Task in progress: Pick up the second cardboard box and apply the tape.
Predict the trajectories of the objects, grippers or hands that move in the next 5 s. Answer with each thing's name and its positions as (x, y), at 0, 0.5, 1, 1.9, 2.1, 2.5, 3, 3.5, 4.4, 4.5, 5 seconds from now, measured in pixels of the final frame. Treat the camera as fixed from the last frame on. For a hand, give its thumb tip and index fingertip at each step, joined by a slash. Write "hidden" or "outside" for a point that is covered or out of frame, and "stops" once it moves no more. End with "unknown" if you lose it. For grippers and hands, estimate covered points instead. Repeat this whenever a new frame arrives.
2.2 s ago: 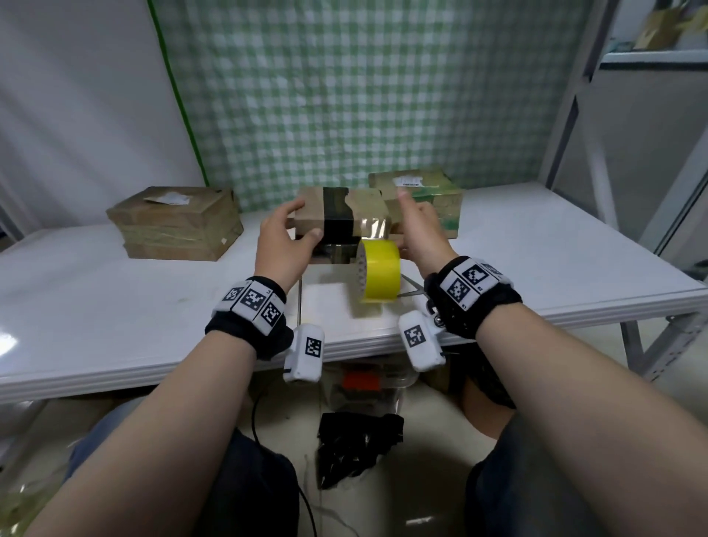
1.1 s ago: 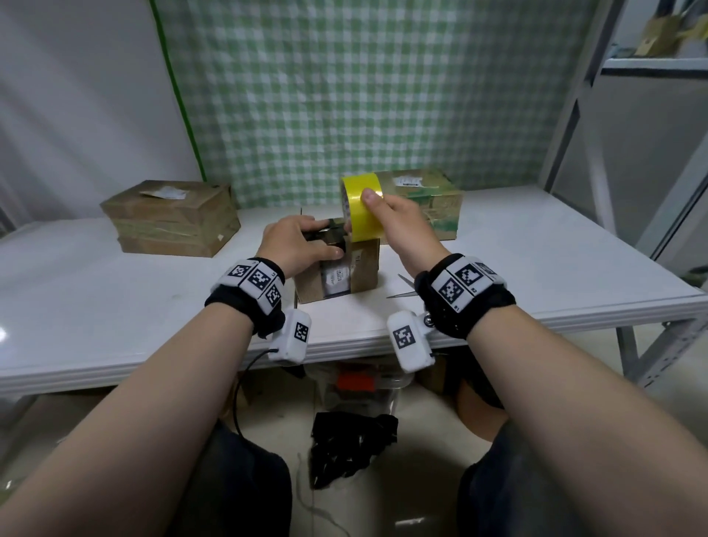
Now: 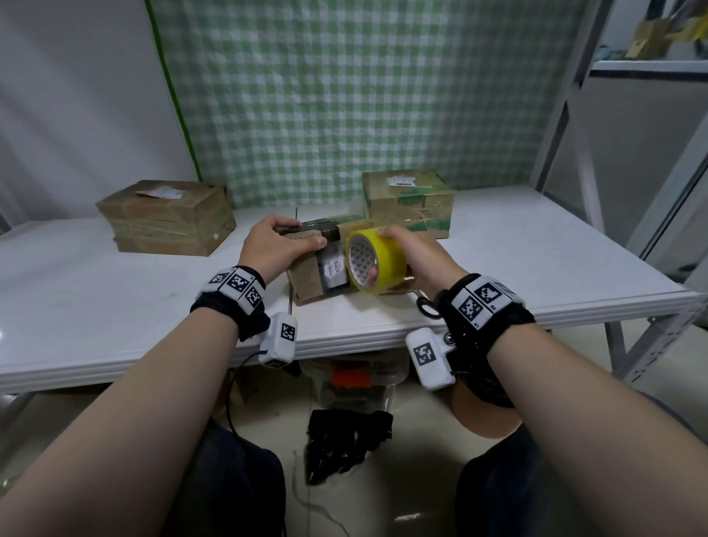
small cardboard box with black stripe: (331, 261) (325, 257) (332, 270) (328, 266) (333, 264) (333, 260) (338, 246) (341, 270) (345, 261) stops
yellow tape roll: (375, 260) (354, 214) (345, 211) (366, 268) (359, 293) (367, 290) (362, 212) (362, 203) (372, 207) (371, 207) (376, 246)
left hand: (324, 240)/(300, 227) (301, 225)/(294, 231) (338, 260)/(327, 241) (337, 255)/(329, 235) (338, 256)/(329, 236) (320, 265)/(308, 228) (311, 225)/(308, 211) (345, 254)/(335, 228) (350, 241)/(345, 229) (351, 243)/(344, 229) (354, 243)/(351, 226)
right hand: (374, 229)/(380, 239) (361, 218)/(355, 227) (344, 205)/(342, 223) (353, 233)/(360, 244) (343, 263)/(360, 273) (346, 259)/(359, 272) (405, 178)/(369, 212) (366, 213)/(362, 221) (376, 189)/(379, 225) (376, 190)/(372, 221) (371, 204)/(384, 229)

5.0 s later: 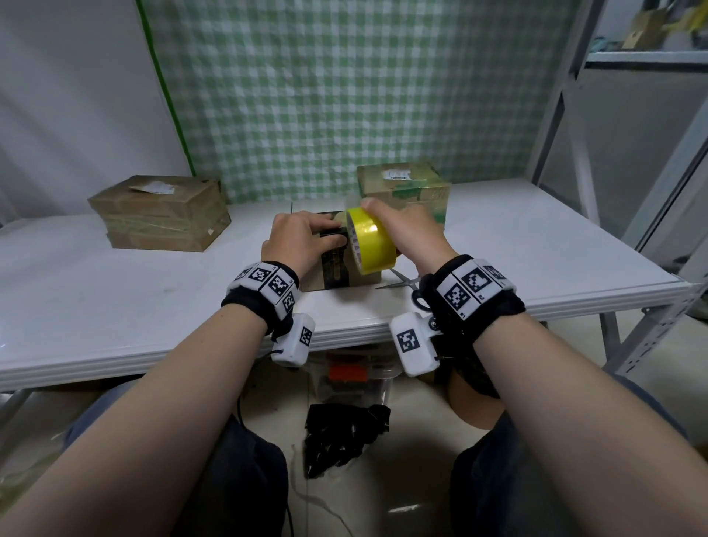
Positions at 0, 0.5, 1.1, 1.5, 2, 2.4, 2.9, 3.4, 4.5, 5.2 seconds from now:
small cardboard box with black stripe: (336, 254) (335, 243) (337, 248) (328, 268) (332, 264) (331, 262) (332, 259) (329, 257) (326, 246) (326, 246)
yellow tape roll: (371, 239) (370, 248) (377, 191) (349, 202) (352, 213) (350, 214) (355, 223) (363, 257) (361, 287) (352, 305)
left hand: (349, 236)/(345, 220) (311, 238)/(289, 227) (305, 215)/(306, 211) (347, 269)/(333, 242) (347, 259)/(329, 236) (344, 257)/(327, 241) (344, 255)/(334, 240) (339, 254)/(326, 234) (354, 247)/(345, 268) (365, 262)/(368, 277)
right hand: (365, 196)/(379, 222) (362, 212)/(368, 225) (387, 184)/(380, 200) (351, 209)/(352, 216) (357, 205)/(365, 229) (355, 202)/(361, 237) (343, 196)/(350, 240) (346, 219)/(357, 238) (366, 211)/(344, 242) (364, 235)/(350, 249)

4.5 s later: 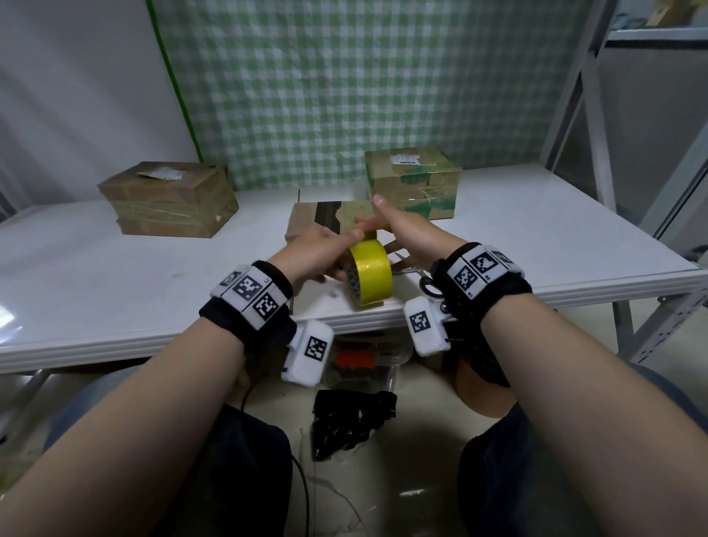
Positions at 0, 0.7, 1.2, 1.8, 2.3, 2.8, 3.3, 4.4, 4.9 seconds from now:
yellow tape roll: (368, 272) (359, 290) (356, 300) (359, 300) (356, 302) (356, 302) (354, 303) (344, 309) (330, 257)
black-handled scissors: (423, 277) (423, 277) (423, 277) (428, 270) (439, 269) (432, 264) (399, 264) (401, 273) (404, 275)
left hand: (361, 232)/(352, 253) (372, 247)/(375, 263) (365, 257)/(372, 275) (364, 261)/(371, 274) (360, 263)/(369, 276) (363, 264)/(372, 275) (364, 264)/(370, 274) (363, 269)/(369, 284) (331, 215)/(339, 220)
right hand: (373, 195)/(352, 228) (371, 220)/(357, 234) (370, 218)/(356, 226) (429, 287)/(450, 276) (438, 274)/(456, 276) (423, 273)/(439, 287) (393, 273)/(407, 282) (402, 294)/(411, 280) (403, 299)/(407, 277)

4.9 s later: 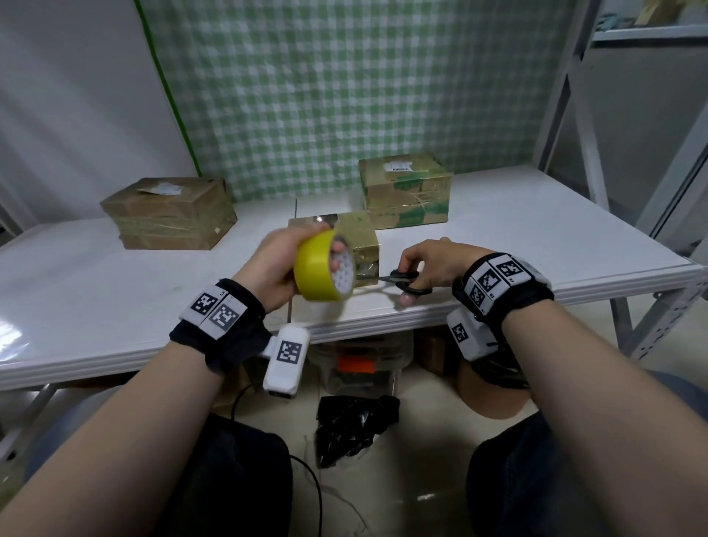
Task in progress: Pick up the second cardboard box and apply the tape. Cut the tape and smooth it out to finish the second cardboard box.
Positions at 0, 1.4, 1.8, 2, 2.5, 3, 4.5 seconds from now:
small cardboard box with black stripe: (342, 241) (342, 241) (342, 241) (342, 241) (342, 241) (342, 241) (335, 280)
yellow tape roll: (324, 266) (320, 224) (362, 253) (358, 251) (339, 241) (258, 252) (252, 266)
black-handled scissors: (397, 280) (439, 252) (423, 263) stops
left hand: (324, 224)/(332, 229) (311, 193)/(309, 191) (368, 215)/(369, 213) (363, 213)/(368, 194) (335, 197)/(330, 184) (252, 230)/(243, 214) (332, 245)/(301, 248)
right hand: (398, 303)/(402, 282) (436, 262)/(463, 263) (364, 212)/(368, 211) (372, 214)/(377, 216) (356, 212)/(351, 208) (365, 198)/(354, 231) (341, 241)/(359, 239)

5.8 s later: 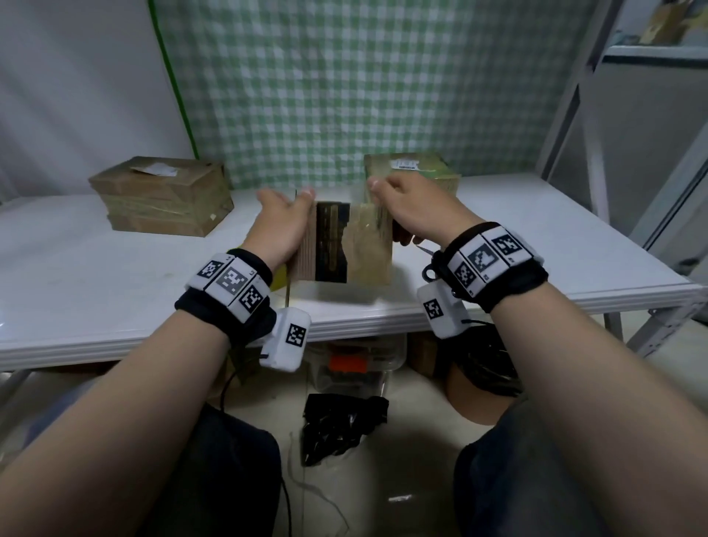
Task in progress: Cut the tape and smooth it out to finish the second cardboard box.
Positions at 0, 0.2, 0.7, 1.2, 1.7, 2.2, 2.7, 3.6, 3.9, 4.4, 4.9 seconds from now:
small cardboard box with black stripe: (344, 242) (345, 257) (344, 270) (345, 267) (346, 265) (342, 250) (342, 282) (347, 280) (346, 279) (349, 270) (350, 272)
left hand: (309, 183)/(289, 200) (321, 197)/(286, 202) (338, 221)/(308, 221) (337, 221)/(315, 222) (335, 220)/(311, 220) (310, 185)/(306, 210) (335, 241)/(307, 229) (336, 243)/(309, 237) (333, 239)/(313, 240) (331, 225)/(306, 218) (334, 227)/(316, 218)
right hand: (371, 178)/(379, 207) (365, 210)/(383, 232) (336, 230)/(366, 221) (356, 209)/(369, 235) (389, 244)/(394, 263) (367, 187)/(375, 221) (341, 235)/(379, 216) (377, 231)/(390, 250) (368, 214)/(378, 230) (357, 201)/(385, 202) (346, 215)/(375, 244)

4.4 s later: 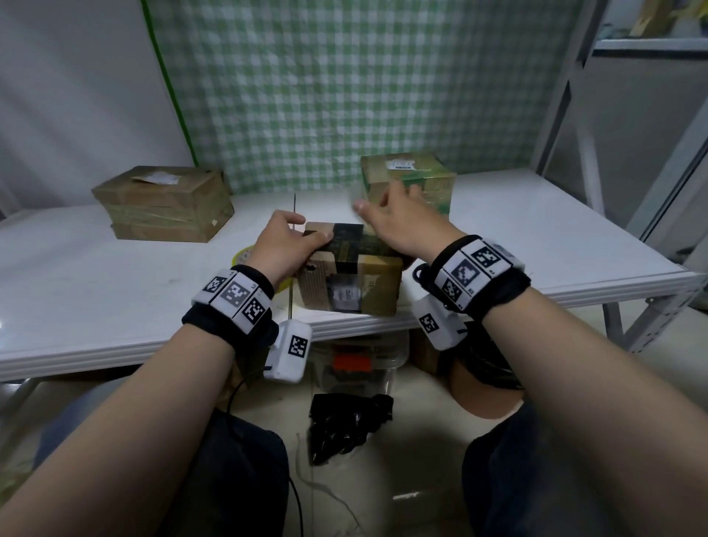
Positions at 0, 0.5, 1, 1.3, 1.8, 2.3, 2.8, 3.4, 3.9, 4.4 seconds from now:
small cardboard box with black stripe: (350, 269) (350, 271) (351, 270) (350, 269) (358, 230) (338, 238) (349, 254) (350, 257) (352, 258) (346, 256)
left hand: (331, 226)/(306, 220) (333, 228)/(316, 220) (332, 227)/(317, 219) (329, 223)/(317, 221) (325, 236)/(330, 235) (319, 244)/(298, 227) (341, 266)/(326, 264) (314, 237)/(297, 230) (331, 238)/(316, 224) (268, 267)/(261, 257)
right hand: (355, 202)/(383, 202) (345, 216)/(374, 243) (364, 216)/(375, 229) (391, 190)/(398, 221) (368, 197)/(369, 177) (343, 216)/(341, 214) (355, 231)/(355, 231) (345, 251)/(353, 249) (349, 250)/(345, 243) (341, 262)/(360, 239)

